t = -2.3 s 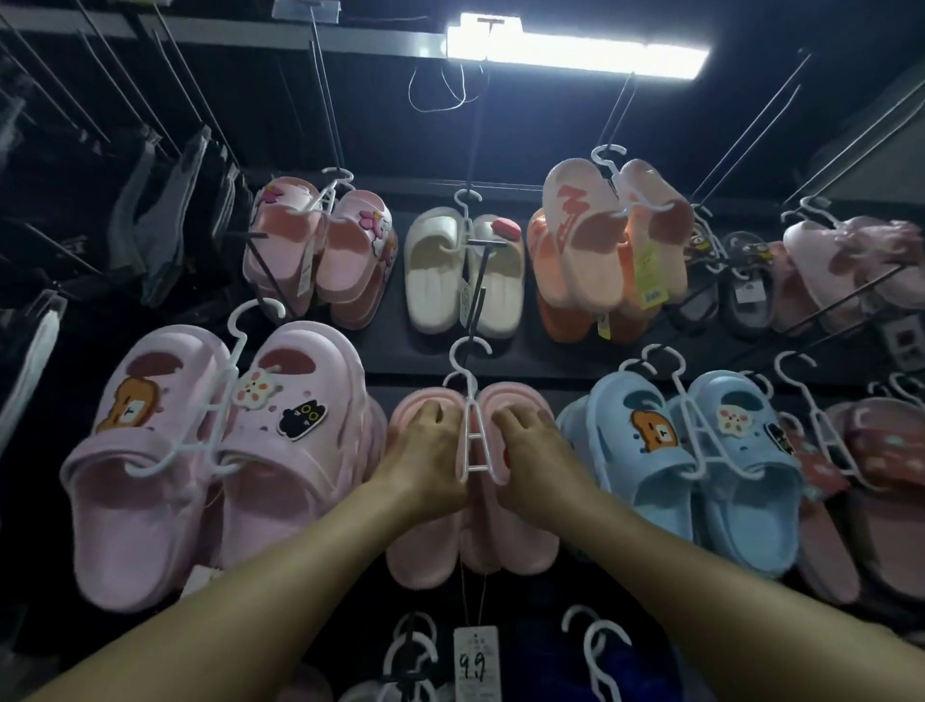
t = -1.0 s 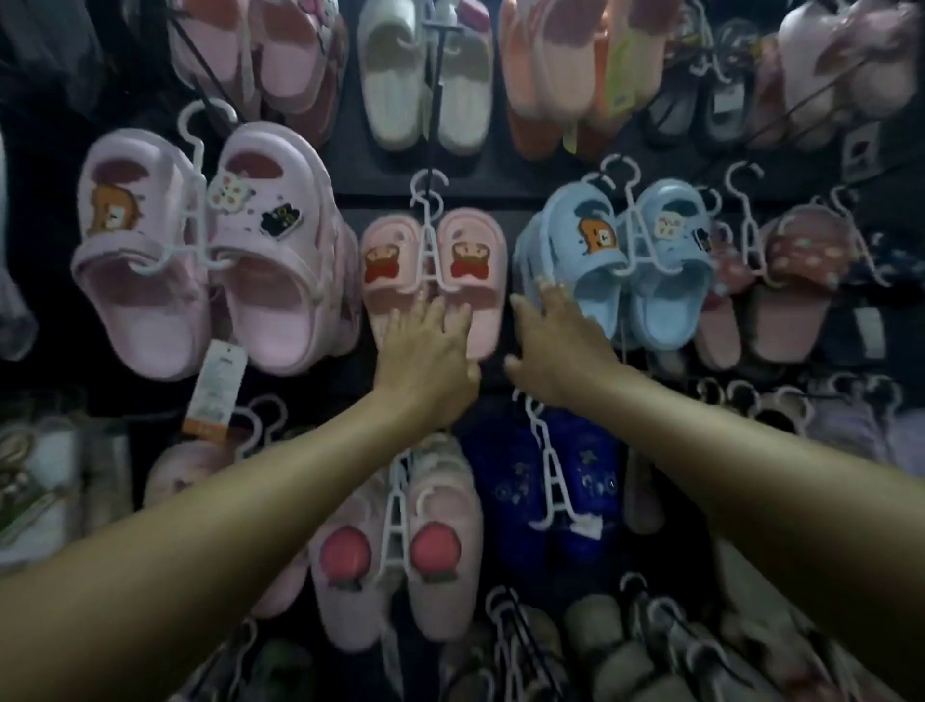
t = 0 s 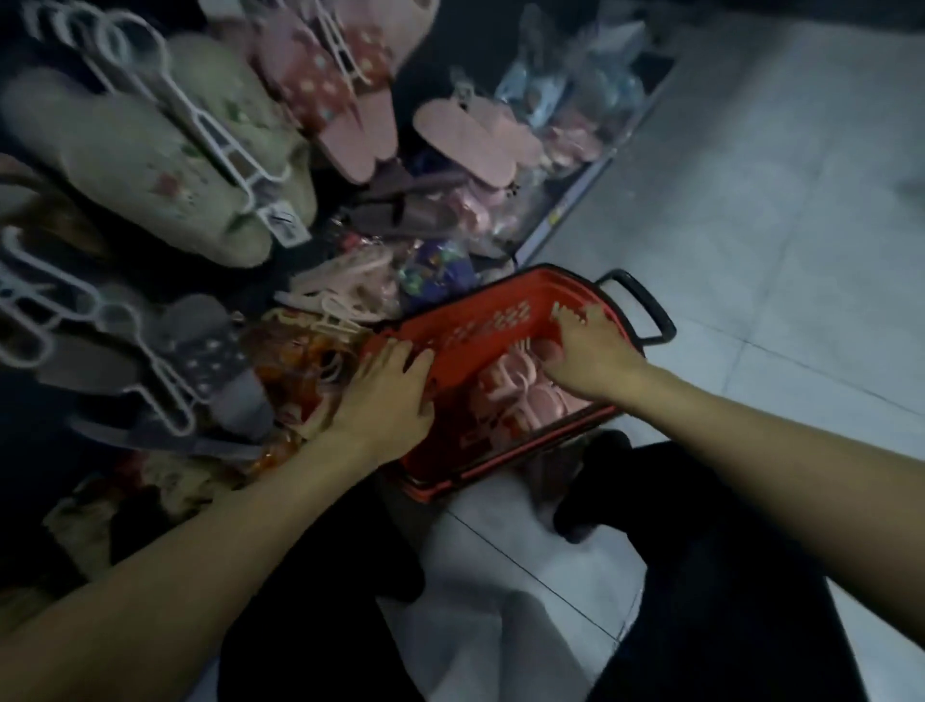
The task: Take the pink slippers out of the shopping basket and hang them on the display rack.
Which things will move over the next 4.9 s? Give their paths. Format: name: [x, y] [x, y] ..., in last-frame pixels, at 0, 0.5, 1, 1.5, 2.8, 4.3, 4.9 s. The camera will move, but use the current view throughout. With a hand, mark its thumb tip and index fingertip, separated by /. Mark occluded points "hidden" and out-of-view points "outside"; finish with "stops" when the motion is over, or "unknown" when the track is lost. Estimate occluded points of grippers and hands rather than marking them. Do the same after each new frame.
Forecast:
pink cartoon slippers on hanger: [523, 394] [523, 394] [515, 392] [517, 394] [545, 356] [198, 175] hidden
left hand: [434, 400]/[427, 343] [462, 418]/[465, 390] [492, 388]/[488, 364] [500, 402]/[507, 382] [524, 361]/[521, 333] [97, 180]/outside unknown
right hand: [537, 362]/[557, 318] [539, 393]/[546, 398] [523, 382]/[513, 378] [522, 390]/[517, 396] [564, 290]/[552, 286] [190, 156]/outside unknown

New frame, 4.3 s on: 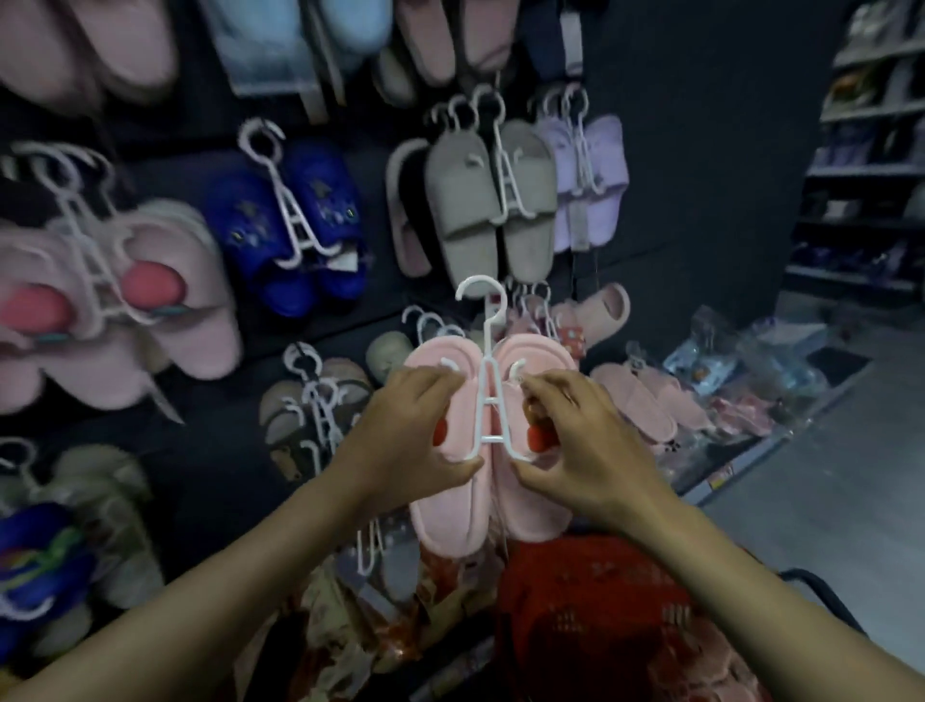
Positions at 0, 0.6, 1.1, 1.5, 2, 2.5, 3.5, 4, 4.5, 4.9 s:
pink cartoon slippers on hanger: [488, 441] [372, 184] outside outside outside [130, 41] [120, 43] [87, 11] stops
left hand: [475, 457]/[455, 376] [297, 148]/[259, 14] outside outside outside outside outside outside [581, 184]/[571, 101] [637, 487]/[632, 441]
right hand: [516, 459]/[520, 373] [337, 129]/outside outside outside outside outside outside outside [594, 196]/[614, 123] [706, 514]/[729, 472]

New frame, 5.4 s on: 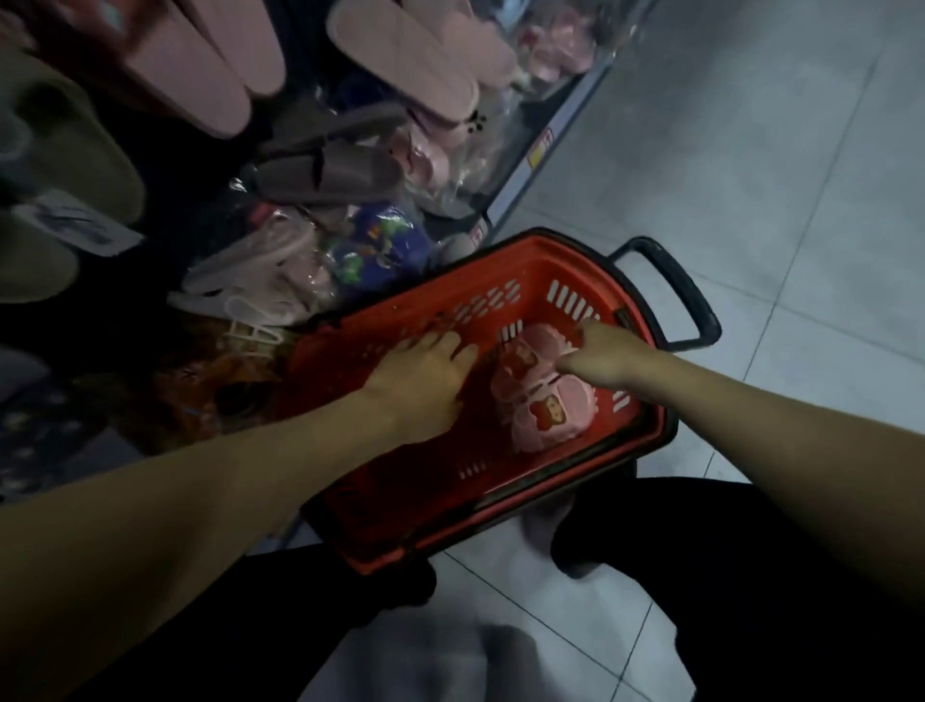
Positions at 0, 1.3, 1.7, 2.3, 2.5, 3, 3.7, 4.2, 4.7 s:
pink cartoon slippers on hanger: [542, 388] [518, 397] [451, 373] outside hidden hidden hidden hidden hidden
right hand: [556, 361]/[578, 335] [545, 358]/[544, 363] [458, 283]/[456, 292] outside unknown

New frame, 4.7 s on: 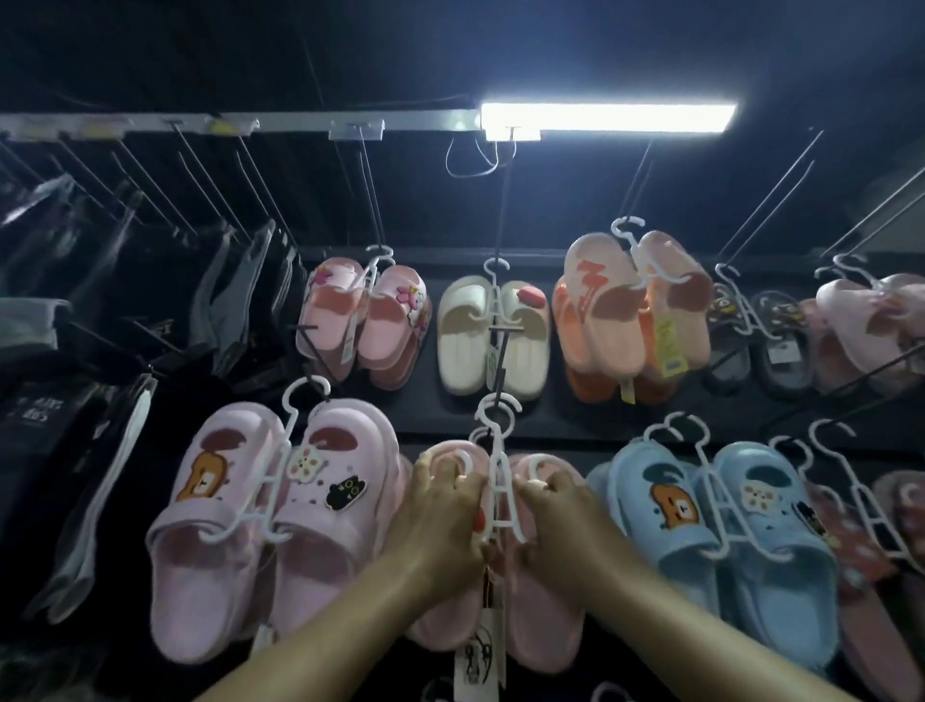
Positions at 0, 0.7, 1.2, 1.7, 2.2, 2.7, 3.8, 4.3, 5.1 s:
pink cartoon slippers on hanger: [499, 550] [493, 539] [505, 531] [505, 531] [505, 531] [507, 538] [508, 542] [494, 550] [494, 550]
lilac clogs with charms: [272, 521] [272, 521] [274, 521] [289, 527] [287, 505] stops
light blue clogs with charms: [720, 543] [720, 543] [720, 543] [720, 543] [720, 543] [720, 543] [700, 534] [680, 535] [696, 515]
left hand: [493, 530]/[485, 459] [448, 532]/[463, 450] [184, 525]/[230, 452] [198, 513]/[222, 437] [392, 506]/[392, 437] [474, 537]/[479, 488] [629, 518]/[628, 475] [677, 540]/[690, 514] outside/[727, 665]
right hand: [503, 530]/[503, 473] [495, 519]/[521, 438] [283, 518]/[312, 430] [320, 564]/[317, 457] [501, 503]/[512, 422] [554, 536]/[554, 478] [746, 539]/[737, 459] [796, 550]/[753, 484] outside/[839, 600]

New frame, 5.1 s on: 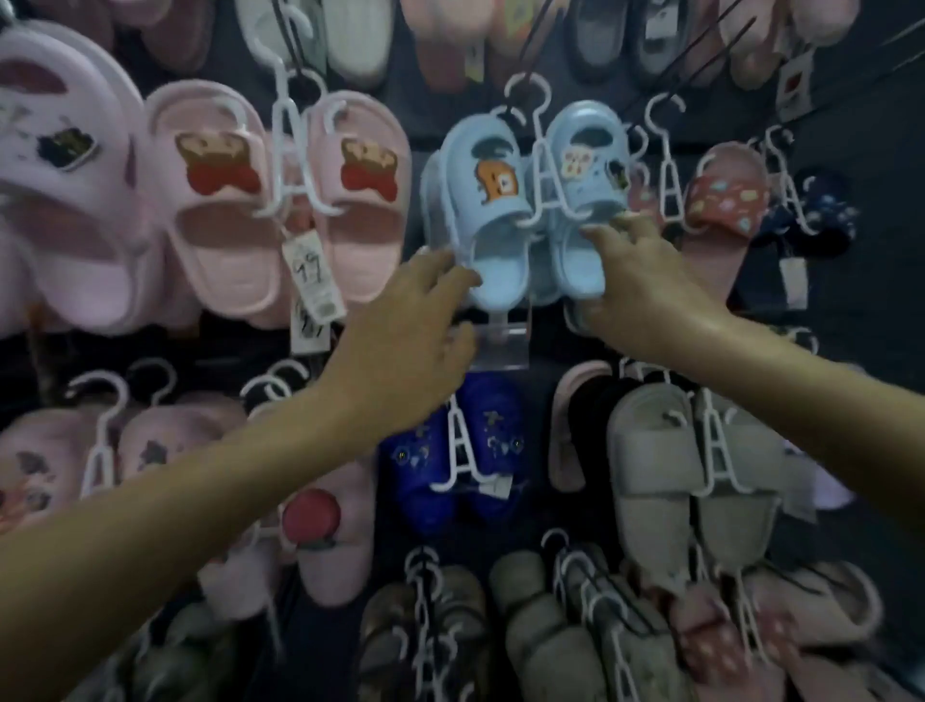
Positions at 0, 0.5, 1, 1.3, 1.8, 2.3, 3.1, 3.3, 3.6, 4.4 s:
pink slippers with red fruit: [289, 528] [289, 528] [285, 511] [296, 517] [310, 517] stops
small pink clogs with charms: [101, 470] [101, 470] [101, 470] [101, 470] [101, 470] [107, 487] [108, 489] [109, 487] [101, 489] hidden
left hand: [466, 323]/[473, 275] [232, 601]/[241, 508] [204, 568]/[236, 489] [208, 569]/[240, 497] [12, 586]/[44, 497] [15, 514]/[72, 428] [25, 511]/[100, 415] [42, 518]/[80, 408] [104, 516]/[82, 424] [645, 507]/[657, 448]
right hand: [592, 303]/[587, 230] [419, 562]/[423, 486] [329, 539]/[297, 470] [360, 559]/[311, 488] [173, 551]/[158, 478] [143, 524]/[143, 413] [169, 513]/[144, 410] [163, 505]/[146, 408] [176, 527]/[180, 444] [750, 506]/[747, 463]

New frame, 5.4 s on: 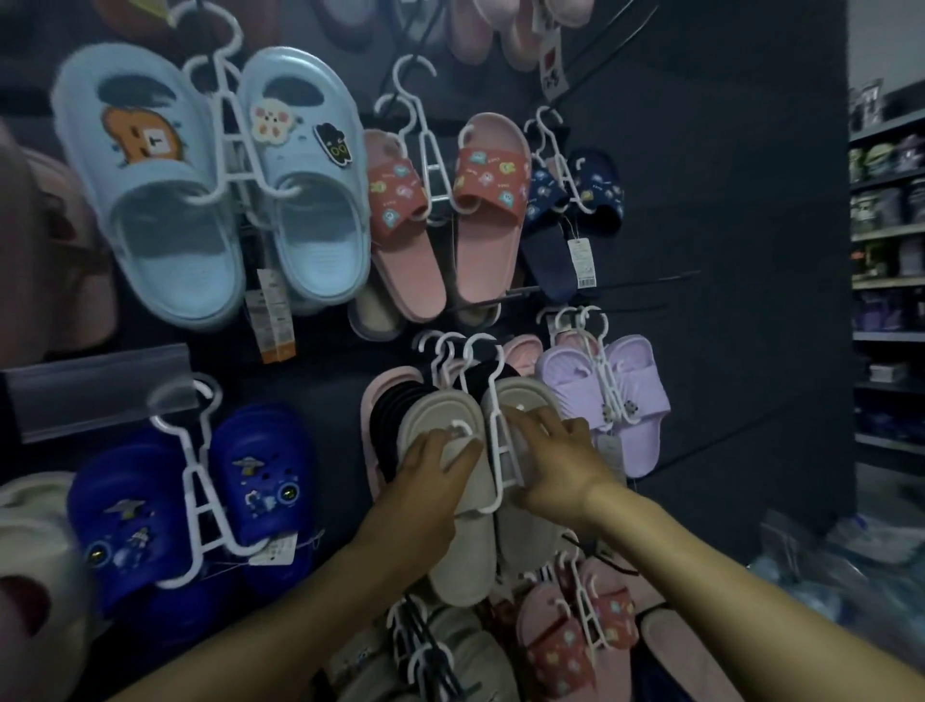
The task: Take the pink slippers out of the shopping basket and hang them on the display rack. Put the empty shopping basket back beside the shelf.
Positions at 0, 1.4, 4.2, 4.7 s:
grey slippers on hanger: [484, 485] [443, 626] hidden hidden
left hand: [449, 501]/[479, 432] outside/[415, 512] outside outside
right hand: [512, 489]/[506, 403] outside/[615, 527] unknown

